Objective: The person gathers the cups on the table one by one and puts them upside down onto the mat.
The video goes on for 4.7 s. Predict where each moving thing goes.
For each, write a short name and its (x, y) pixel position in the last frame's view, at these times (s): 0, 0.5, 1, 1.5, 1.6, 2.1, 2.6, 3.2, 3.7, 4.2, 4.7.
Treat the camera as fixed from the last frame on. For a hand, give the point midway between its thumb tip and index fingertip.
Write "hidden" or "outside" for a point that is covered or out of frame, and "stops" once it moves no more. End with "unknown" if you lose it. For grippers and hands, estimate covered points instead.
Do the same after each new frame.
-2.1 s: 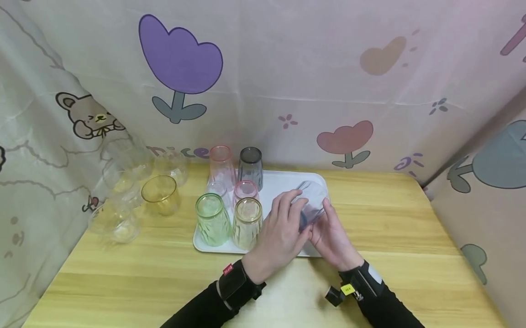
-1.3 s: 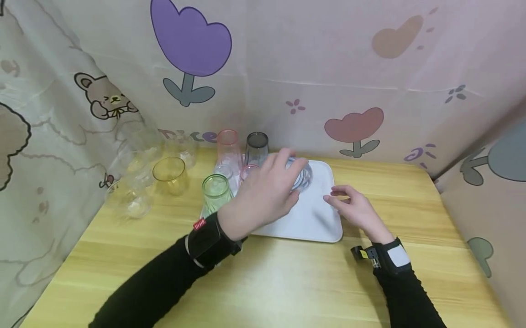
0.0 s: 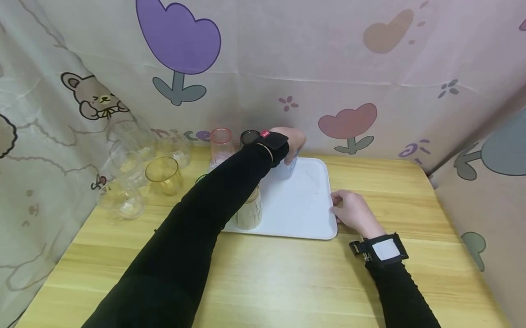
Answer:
blue glass cup: (285, 164) (280, 166) (278, 164) (270, 162) stops
amber glass cup: (164, 176) (164, 176) (164, 176) (164, 176) (164, 176) (164, 176) (158, 176) (160, 173) (158, 168) (160, 156) (173, 147)
left hand: (296, 159) (285, 158) (291, 151) (267, 142) (256, 140) (170, 140) (153, 170) (162, 172) (160, 166) (154, 154) (170, 146)
right hand: (337, 205) (337, 206) (337, 206) (337, 206) (337, 206) (336, 206) (336, 207) (337, 206) (337, 206) (336, 206) (323, 178)

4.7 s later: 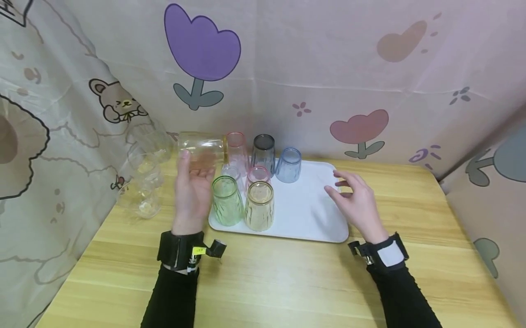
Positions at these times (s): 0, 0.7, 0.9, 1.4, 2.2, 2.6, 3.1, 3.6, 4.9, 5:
amber glass cup: (201, 150) (234, 156) (245, 160) (248, 162) (283, 152) (305, 152) (301, 169) (293, 181) (286, 187) (286, 187)
left hand: (192, 149) (225, 154) (234, 153) (237, 154) (218, 154) (200, 161) (210, 185) (214, 194) stops
right hand: (336, 181) (292, 163) (275, 161) (262, 167) (301, 154) (320, 148) (309, 160) (296, 173) (287, 179) (288, 178)

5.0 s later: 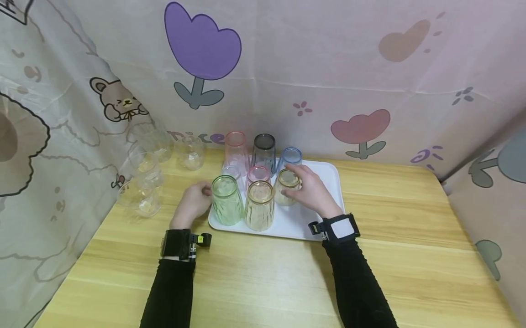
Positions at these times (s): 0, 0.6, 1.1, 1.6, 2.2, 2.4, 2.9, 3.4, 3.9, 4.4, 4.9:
clear glass cup: (190, 152) (190, 152) (190, 152) (190, 152) (188, 151) (188, 150) (189, 151) (189, 145) (200, 140) (228, 142) (262, 155)
left hand: (213, 191) (180, 163) (173, 158) (180, 153) (186, 151) (188, 151) (185, 148) (180, 142) (192, 141) (220, 140) (255, 151)
right hand: (288, 178) (311, 160) (331, 168) (343, 182) (348, 188) (348, 188) (348, 188) (346, 187) (346, 174) (331, 147) (298, 160)

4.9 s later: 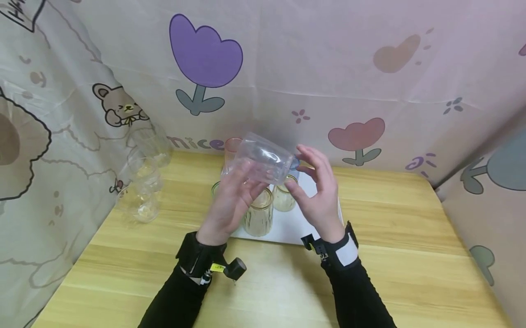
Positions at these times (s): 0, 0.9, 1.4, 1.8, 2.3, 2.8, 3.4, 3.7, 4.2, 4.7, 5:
clear glass cup: (265, 159) (291, 162) (305, 161) (308, 171) (307, 196) (291, 218) stops
left hand: (256, 155) (264, 163) (223, 149) (206, 159) (214, 189) (217, 196) (216, 197) (217, 197) (215, 187) (195, 161) (176, 164)
right hand: (297, 164) (301, 165) (318, 159) (319, 165) (308, 192) (294, 213) (290, 219) (290, 220) (292, 205) (324, 173) (337, 177)

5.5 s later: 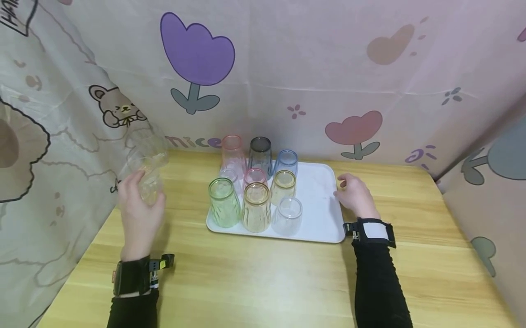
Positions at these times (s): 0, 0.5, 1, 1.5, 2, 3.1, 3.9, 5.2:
clear faceted glass cup: (137, 201) (137, 201) (136, 202) (138, 201) (143, 195) (187, 186) (247, 199) (330, 157)
left hand: (150, 183) (125, 196) (136, 205) (140, 204) (142, 199) (190, 194) (246, 202) (197, 167)
right hand: (344, 186) (344, 191) (344, 192) (343, 191) (340, 176) (292, 175) (257, 205) (338, 151)

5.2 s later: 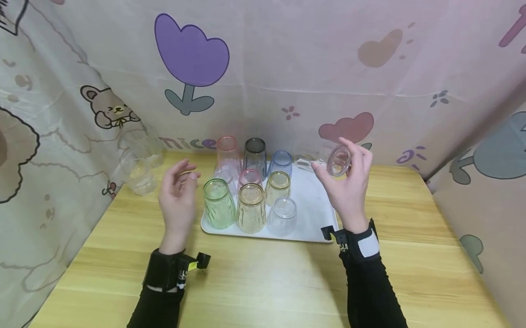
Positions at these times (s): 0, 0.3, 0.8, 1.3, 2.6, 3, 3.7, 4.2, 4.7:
clear faceted glass cup: (323, 158) (324, 159) (312, 166) stops
tall clear glass cup: (138, 173) (138, 173) (138, 173) (138, 173) (138, 173) (138, 173) (133, 169) (133, 168) (146, 162)
left hand: (192, 168) (183, 170) (195, 186) (199, 188) (133, 167) (122, 170) (131, 172) (130, 169) (142, 157)
right hand: (331, 151) (335, 151) (319, 158) (316, 161) (334, 185) (336, 193) (336, 193) (337, 197) (340, 175)

